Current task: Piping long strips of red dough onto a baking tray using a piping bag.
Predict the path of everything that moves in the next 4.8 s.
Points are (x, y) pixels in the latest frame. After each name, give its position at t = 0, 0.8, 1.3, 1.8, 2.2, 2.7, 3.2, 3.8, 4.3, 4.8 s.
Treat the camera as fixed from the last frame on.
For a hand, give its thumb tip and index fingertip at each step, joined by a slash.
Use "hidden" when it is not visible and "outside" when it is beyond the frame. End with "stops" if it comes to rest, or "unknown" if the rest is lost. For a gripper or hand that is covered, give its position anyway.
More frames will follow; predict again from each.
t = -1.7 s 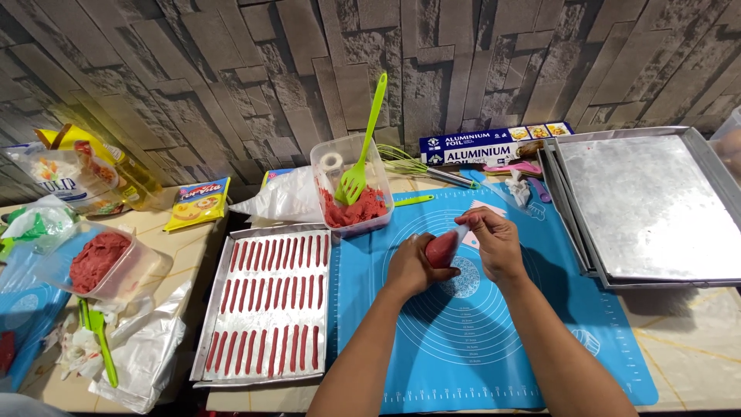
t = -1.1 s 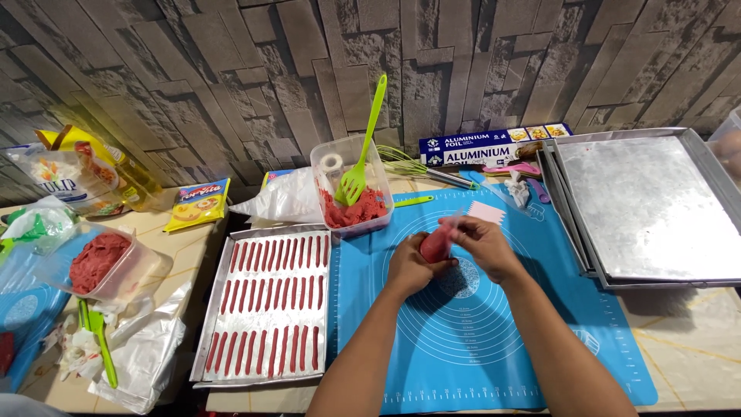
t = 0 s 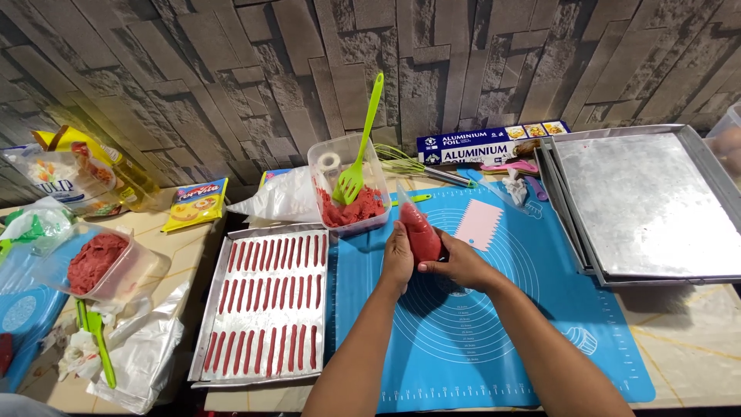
piping bag of red dough: (420, 234) (421, 235) (422, 237) (426, 239) (426, 239) (428, 235) (437, 237) (431, 242) stops
baking tray with red dough strips: (266, 305) (266, 305) (266, 305) (266, 305) (266, 305) (266, 305) (266, 305) (268, 304) (285, 352) (336, 336)
left hand: (397, 218)/(424, 212) (450, 247)/(433, 226) (452, 249)/(434, 227) (448, 241)/(436, 212) (444, 246)/(430, 209) (445, 234)/(439, 218) (429, 238)/(426, 211) (204, 311)/(198, 307) (194, 382)/(199, 361) (254, 354)/(262, 336)
right hand: (415, 267)/(428, 227) (430, 276)/(429, 214) (432, 283)/(423, 225) (415, 280)/(421, 220) (413, 271)/(418, 230) (424, 260)/(429, 226) (432, 254)/(436, 227) stops

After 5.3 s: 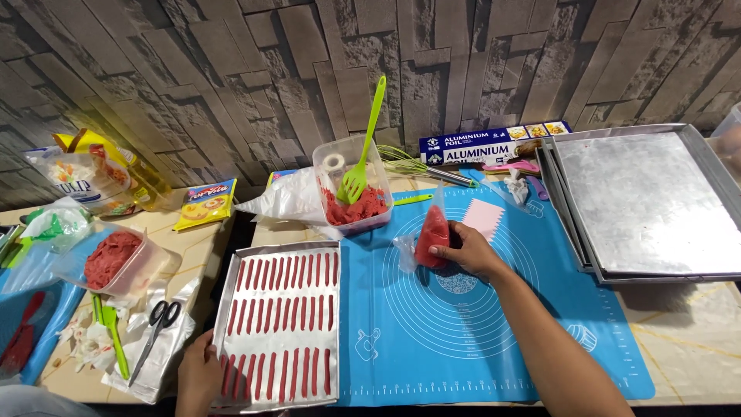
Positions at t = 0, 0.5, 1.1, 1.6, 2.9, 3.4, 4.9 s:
black-handled scissors: (155, 331) (162, 316) (182, 315) (291, 280) (434, 220) (498, 199) (482, 228)
left hand: (208, 346)/(211, 332) (172, 325)/(158, 310) (198, 320)/(175, 305) (299, 291)/(299, 273) (443, 233)/(416, 207) (457, 243)/(430, 224) (438, 223)/(432, 213)
right hand: (429, 251)/(434, 230) (429, 252)/(434, 230) (428, 251)/(433, 229) (428, 250)/(432, 229) (441, 245)/(438, 235) (477, 206)/(477, 220) (490, 265)/(495, 236)

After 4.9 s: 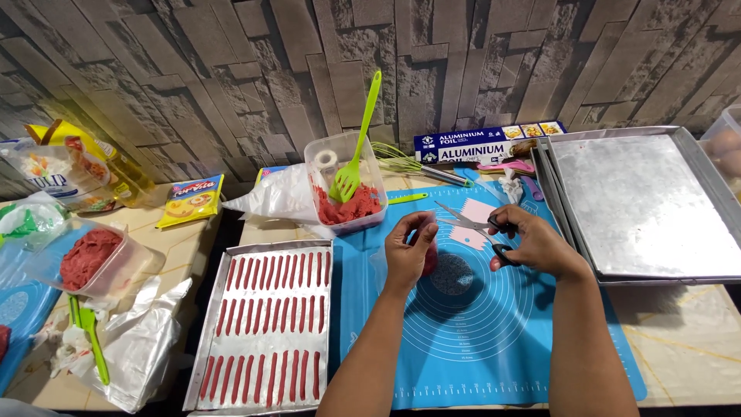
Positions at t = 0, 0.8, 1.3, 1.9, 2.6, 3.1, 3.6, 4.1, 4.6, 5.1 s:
black-handled scissors: (483, 229) (474, 234) (474, 232) (473, 233) (474, 233) (483, 215) (480, 208) (477, 222) (475, 236) (475, 237)
left hand: (436, 223)/(430, 212) (432, 222)/(437, 221) (432, 224)/(439, 226) (432, 225)/(439, 228) (431, 227)/(435, 231) (435, 224)/(437, 217) (447, 237)/(435, 219) (446, 235)/(442, 223) (438, 229)/(444, 228) (440, 234)/(445, 235)
right hand: (487, 266)/(493, 236) (479, 257)/(485, 232) (477, 259)/(485, 232) (479, 261)/(485, 236) (486, 254)/(490, 240) (479, 241)/(492, 231) (467, 226)/(470, 223) (476, 256)/(486, 230) (481, 266)/(487, 234) (480, 262)/(486, 234)

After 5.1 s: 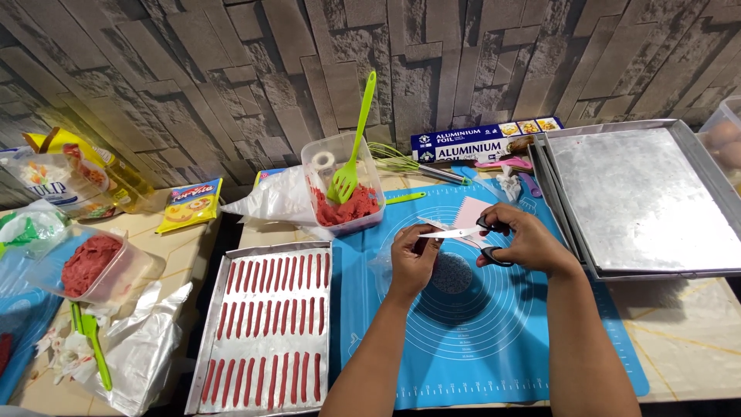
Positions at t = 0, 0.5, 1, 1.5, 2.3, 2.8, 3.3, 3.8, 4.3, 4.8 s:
black-handled scissors: (472, 235) (473, 234) (473, 233) (491, 198) (478, 202) (460, 217) (435, 224) (265, 263) (148, 318) (133, 323)
left hand: (437, 233)/(442, 234) (439, 233)/(440, 235) (440, 232)/(439, 237) (451, 238)/(440, 226) (440, 237)/(423, 225) (428, 234)/(425, 221) (444, 255)/(433, 232) (259, 287)/(279, 283) (136, 322)/(149, 323) (132, 332)/(110, 338)
right hand: (478, 261)/(483, 232) (479, 260)/(483, 237) (488, 252)/(490, 237) (479, 216)/(465, 218) (469, 219)/(470, 230) (450, 241)/(440, 242) (432, 262)/(443, 261) (461, 240)/(452, 235) (445, 239)/(439, 235) (448, 238)/(442, 234)

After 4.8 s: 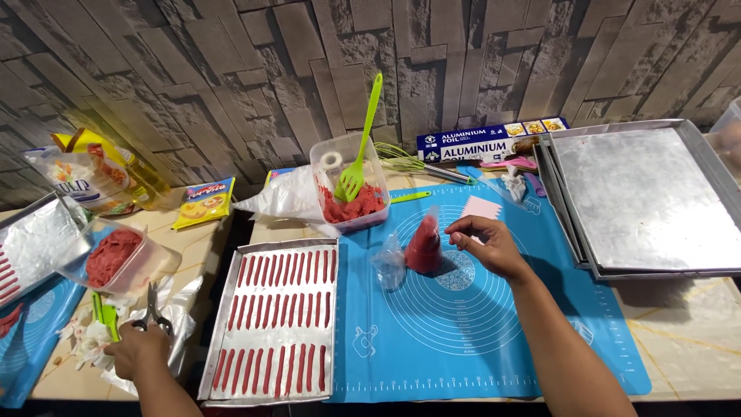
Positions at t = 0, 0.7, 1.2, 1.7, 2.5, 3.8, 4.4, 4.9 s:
piping bag of red dough: (424, 247) (426, 244) (433, 224) (420, 230) (416, 228) (415, 234) (395, 244) (359, 233)
pink serrated dough scraper: (480, 211) (480, 211) (480, 211) (470, 214) (467, 224) (419, 186) stops
empty metal baking tray: (643, 198) (643, 198) (643, 198) (643, 198) (643, 198) (656, 199) (603, 122) (473, 231)
left hand: (151, 324)/(130, 330) (416, 287)/(402, 255) (430, 206)/(433, 201) (417, 211)/(419, 210) (416, 209)/(417, 206) (420, 214)/(420, 209) (391, 220)/(410, 215) (340, 224)/(361, 216)
right hand: (453, 237)/(446, 234) (414, 276)/(429, 233) (433, 249)/(460, 199) (465, 244)/(475, 205) (466, 240)/(481, 204) (591, 215)/(599, 214) (559, 214)/(561, 204) (444, 292)/(439, 282)

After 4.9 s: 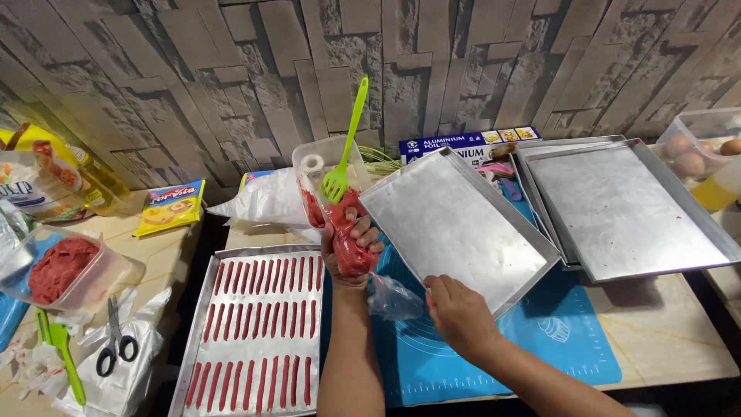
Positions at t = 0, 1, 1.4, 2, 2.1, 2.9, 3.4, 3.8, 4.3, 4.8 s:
piping bag of red dough: (351, 237) (414, 240) (419, 234) (423, 242) (422, 242) (420, 251) (421, 251) (417, 253) (416, 252) (408, 238)
empty metal baking tray: (459, 234) (480, 280) stops
left hand: (328, 228)/(349, 220) (416, 218)/(419, 220) (435, 226)/(430, 222) (433, 228)/(431, 230) (430, 228)/(430, 231) (397, 223)/(412, 231) (393, 224)/(413, 227) (384, 218)/(404, 222) (410, 218)/(406, 221) (400, 214)/(395, 214)
right hand: (430, 295)/(426, 285) (435, 246)/(440, 211) (405, 279)/(411, 215) (411, 282)/(418, 249) (411, 283)/(418, 248) (412, 284)/(419, 249) (412, 284)/(416, 248) (414, 289)/(409, 245) (411, 289)/(414, 250) (420, 274)/(423, 231)

